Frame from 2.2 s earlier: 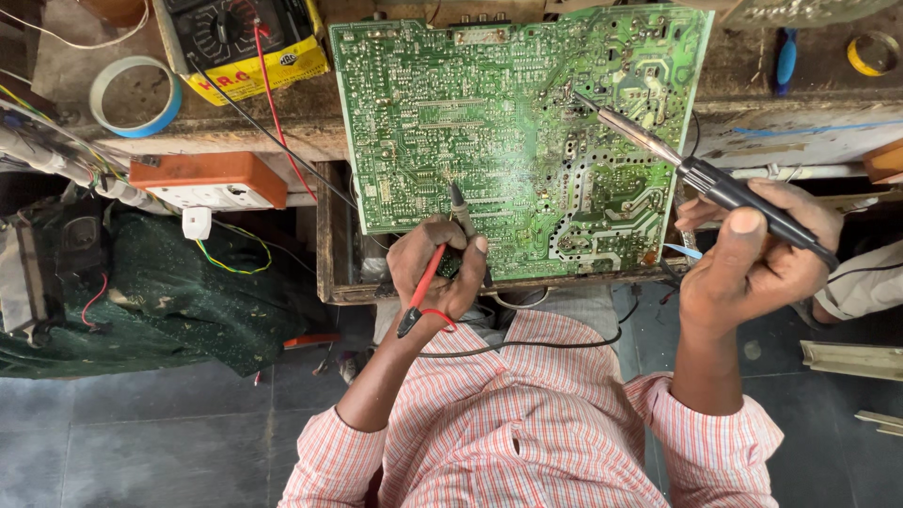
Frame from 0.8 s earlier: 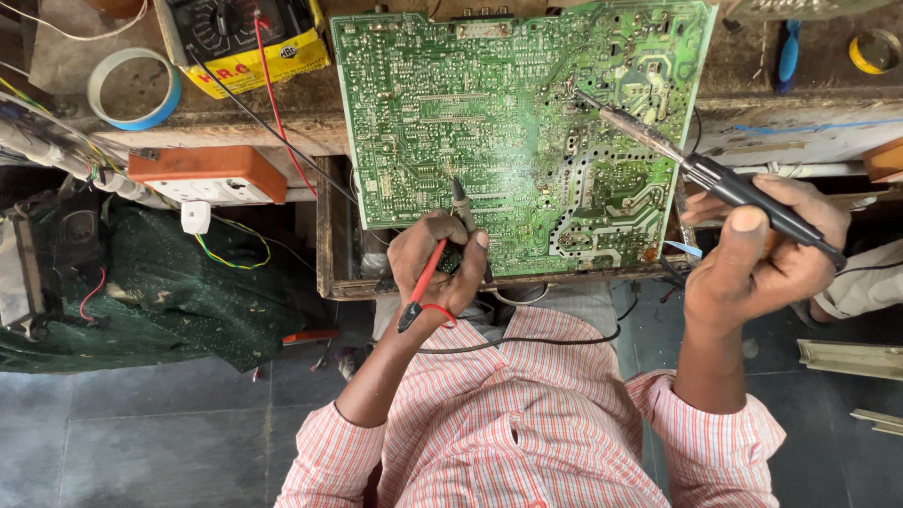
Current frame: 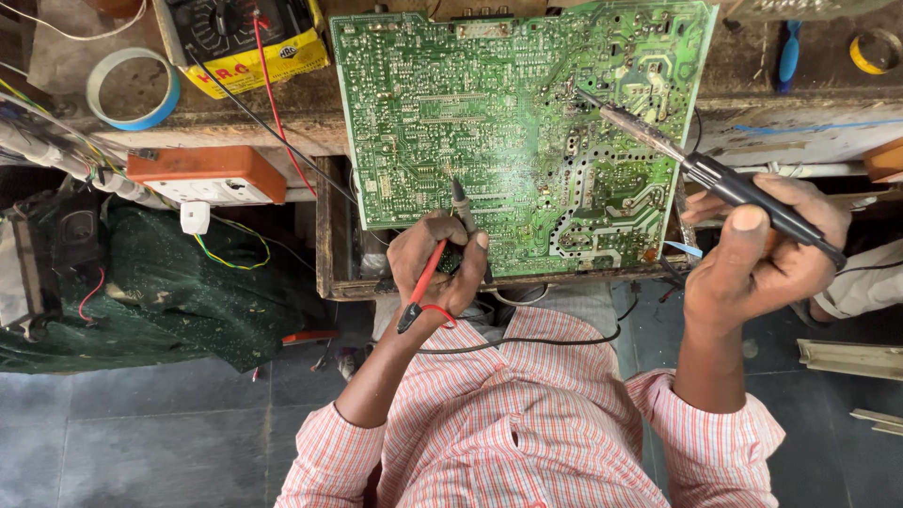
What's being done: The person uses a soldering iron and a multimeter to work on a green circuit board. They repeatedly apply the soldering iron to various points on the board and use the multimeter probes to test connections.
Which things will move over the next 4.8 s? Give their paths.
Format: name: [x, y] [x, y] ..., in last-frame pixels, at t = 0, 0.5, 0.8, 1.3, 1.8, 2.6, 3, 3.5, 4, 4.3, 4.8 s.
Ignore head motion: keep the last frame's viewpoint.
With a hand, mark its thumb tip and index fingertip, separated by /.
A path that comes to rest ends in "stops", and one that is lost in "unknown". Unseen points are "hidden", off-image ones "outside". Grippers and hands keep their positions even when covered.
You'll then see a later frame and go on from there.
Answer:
black-handled soldering iron: [707, 171] [707, 171] [713, 171] [705, 170] [706, 171] [734, 168] [724, 169] stops
right hand: [752, 213]/[777, 192] [753, 213]/[776, 192] [761, 212]/[785, 194] [752, 211]/[773, 191] [751, 211]/[771, 189] [787, 206]/[806, 188] [775, 209]/[793, 192] [771, 213]/[792, 196] stops

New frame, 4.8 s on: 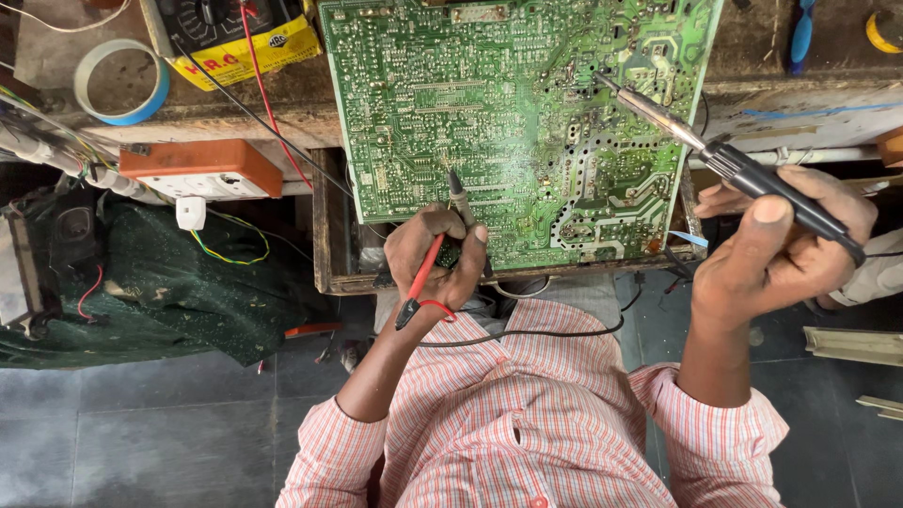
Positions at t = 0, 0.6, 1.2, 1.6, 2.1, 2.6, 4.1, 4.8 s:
black-handled soldering iron: [727, 161] [729, 162] [731, 160] [731, 162] [731, 161] [733, 162] [759, 160] [827, 164]
right hand: [775, 206]/[802, 180] [777, 205]/[799, 184] [781, 204]/[806, 180] [777, 205]/[800, 185] [781, 203]/[806, 181] [781, 202]/[803, 183] [821, 207]/[842, 187] [889, 227]/[844, 208]

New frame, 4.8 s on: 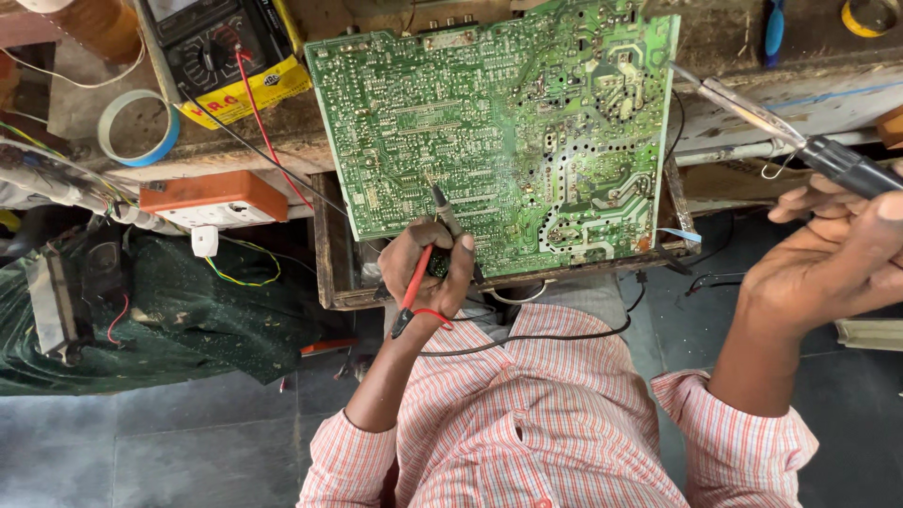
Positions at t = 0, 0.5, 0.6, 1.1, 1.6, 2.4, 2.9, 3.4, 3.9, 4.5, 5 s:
black-handled soldering iron: [815, 151] [828, 161] [827, 164] [832, 170] [845, 165] [767, 191] [718, 191] stops
right hand: [883, 210]/[837, 193] [890, 225]/[841, 214] [889, 225]/[840, 215] [888, 232]/[837, 218] [898, 241]/[846, 229] [833, 228]/[812, 220] [784, 222]/[781, 210] [779, 219]/[783, 210] stops

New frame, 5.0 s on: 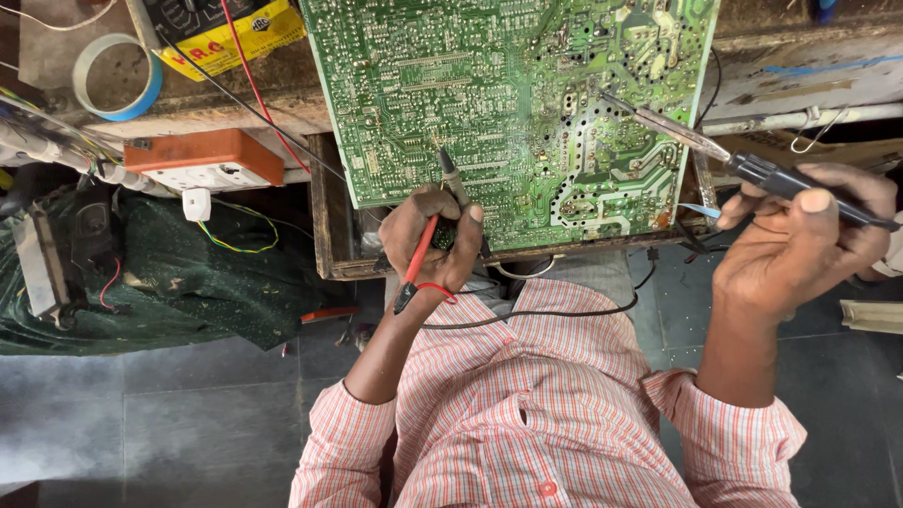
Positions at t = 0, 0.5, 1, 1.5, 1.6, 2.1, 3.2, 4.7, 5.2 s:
black-handled soldering iron: [748, 167] [745, 169] [747, 169] [747, 166] [747, 166] [748, 167] [835, 152] hidden hidden
red multimeter probe: [419, 251] [419, 251] [419, 250] [419, 251] [419, 249] [418, 251] [412, 256] [403, 254] [398, 255]
grey and black multimeter probe: [457, 189] [457, 189] [458, 189] [458, 188] [457, 188] [456, 190] [450, 193] [442, 194] [438, 190]
left hand: [475, 202]/[451, 208] [474, 201]/[451, 211] [475, 202]/[450, 209] [474, 201]/[452, 207] [475, 200]/[452, 207] [475, 201]/[451, 211] [468, 205]/[445, 211] [462, 207]/[434, 210] [461, 207]/[431, 211]
right hand: [811, 200]/[817, 187] [814, 197]/[814, 189] [822, 199]/[818, 190] [822, 198]/[815, 188] [822, 198]/[814, 187] [821, 197]/[816, 188] outside/[884, 186] unknown

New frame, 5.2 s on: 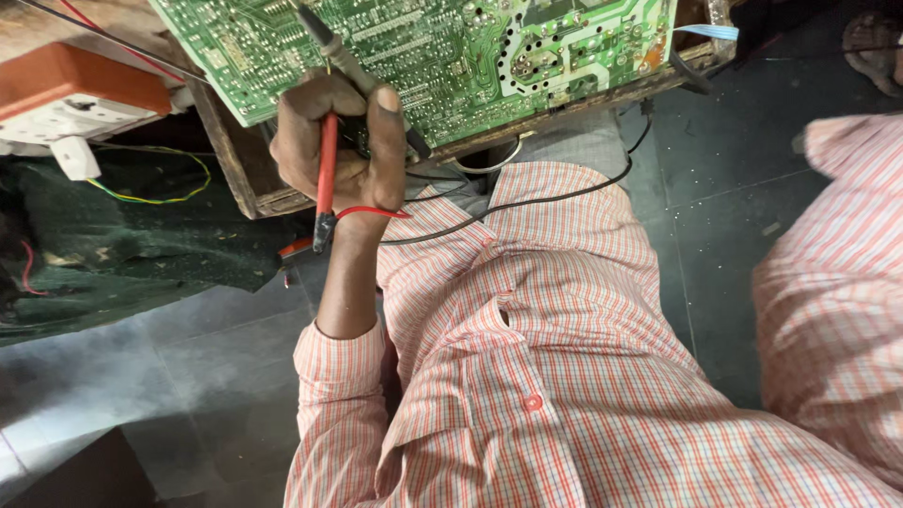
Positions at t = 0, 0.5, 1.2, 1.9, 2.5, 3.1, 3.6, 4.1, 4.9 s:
red multimeter probe: [326, 169] [363, 193] [453, 215] [349, 202] [346, 205] [350, 202] [353, 197] stops
grey and black multimeter probe: [353, 71] [397, 92] [600, 102] outside outside outside outside outside outside
left hand: [389, 89]/[353, 103] [433, 110]/[408, 129] [528, 184]/[524, 165] [344, 124]/[383, 100] [344, 145]/[374, 98] [352, 128]/[377, 100] [359, 120]/[376, 96] [363, 116]/[380, 99] [361, 112]/[378, 97]

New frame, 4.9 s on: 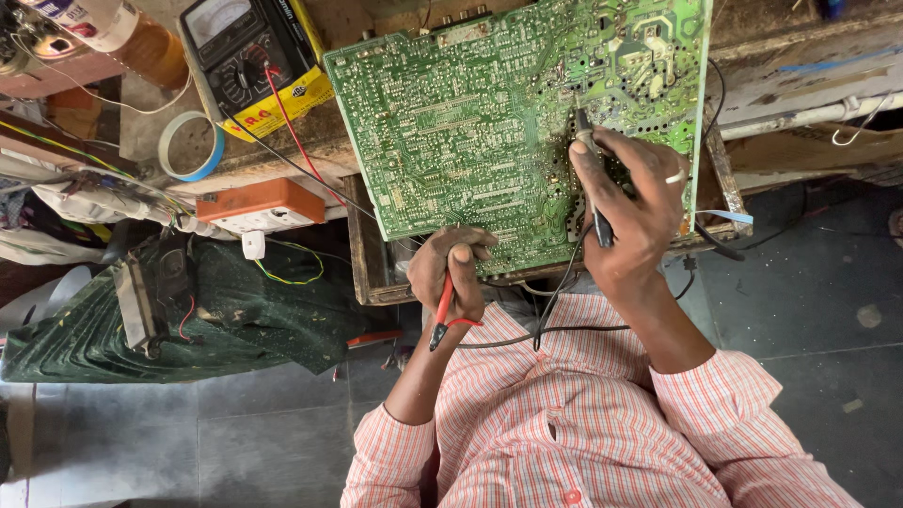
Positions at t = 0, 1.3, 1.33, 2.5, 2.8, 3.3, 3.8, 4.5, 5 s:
grey and black multimeter probe: [591, 172] [609, 176] [608, 175] [595, 161] [599, 168] [594, 178] [600, 173] stops
right hand: [592, 179]/[575, 148] [590, 179]/[615, 149] [590, 177]/[612, 152] [597, 178]/[578, 162] [587, 182]/[578, 170] [579, 185]/[589, 163] stops

